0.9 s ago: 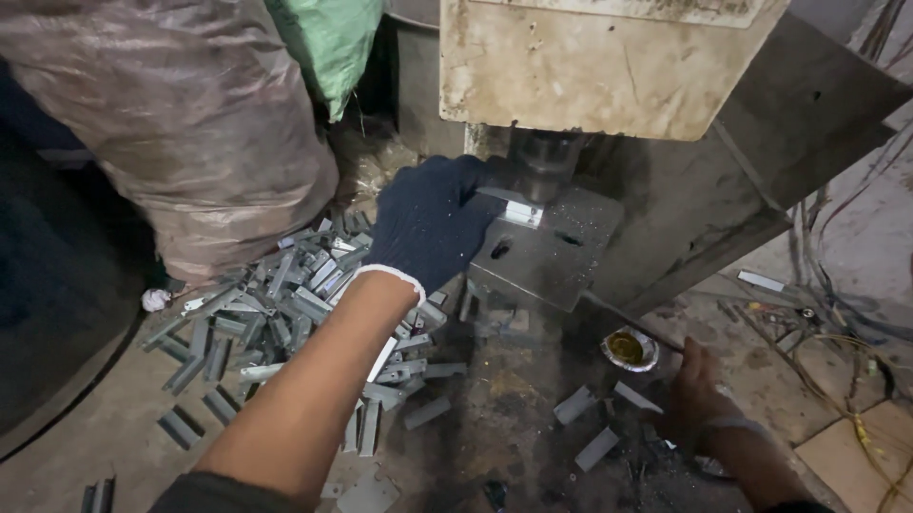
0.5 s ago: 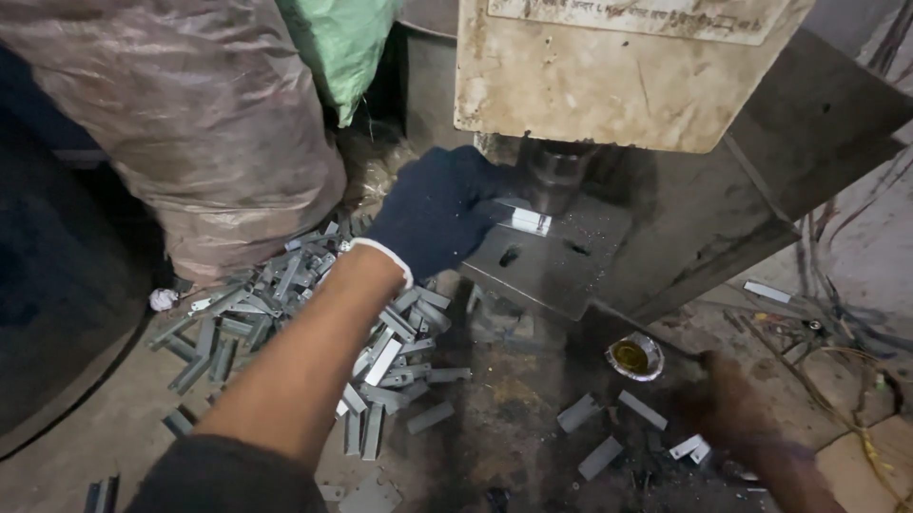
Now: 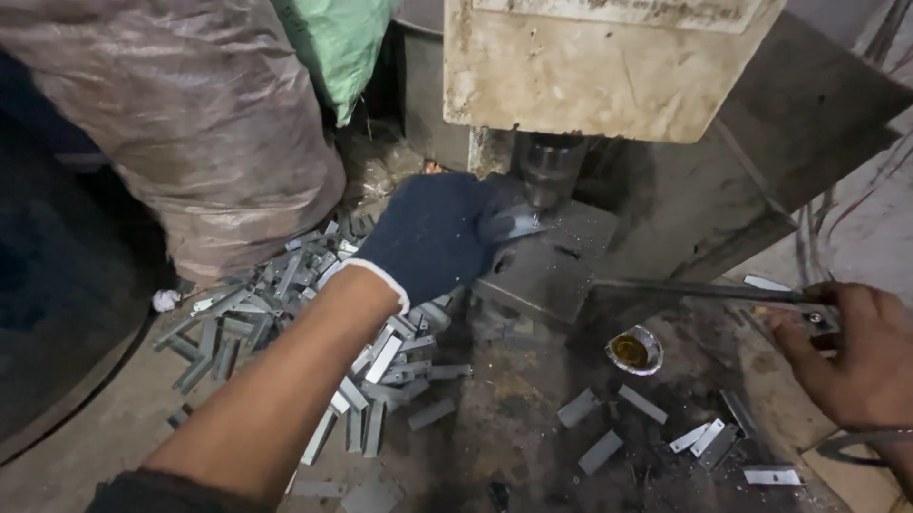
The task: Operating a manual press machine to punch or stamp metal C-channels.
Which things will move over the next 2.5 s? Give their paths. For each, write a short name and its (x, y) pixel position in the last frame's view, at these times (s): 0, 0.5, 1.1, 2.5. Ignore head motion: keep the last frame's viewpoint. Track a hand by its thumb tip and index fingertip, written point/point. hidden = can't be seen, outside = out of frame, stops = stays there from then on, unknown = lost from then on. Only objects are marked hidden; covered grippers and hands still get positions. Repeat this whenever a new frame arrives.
metal press lever handle: (720, 292) (712, 289) (652, 332) (651, 335)
left hand: (511, 223)/(486, 221) (501, 232)/(510, 200) (514, 213)/(499, 201) (510, 220)/(503, 196)
right hand: (777, 327)/(817, 296) (763, 327)/(808, 295) (733, 400)/(767, 369) (653, 391)/(669, 353)

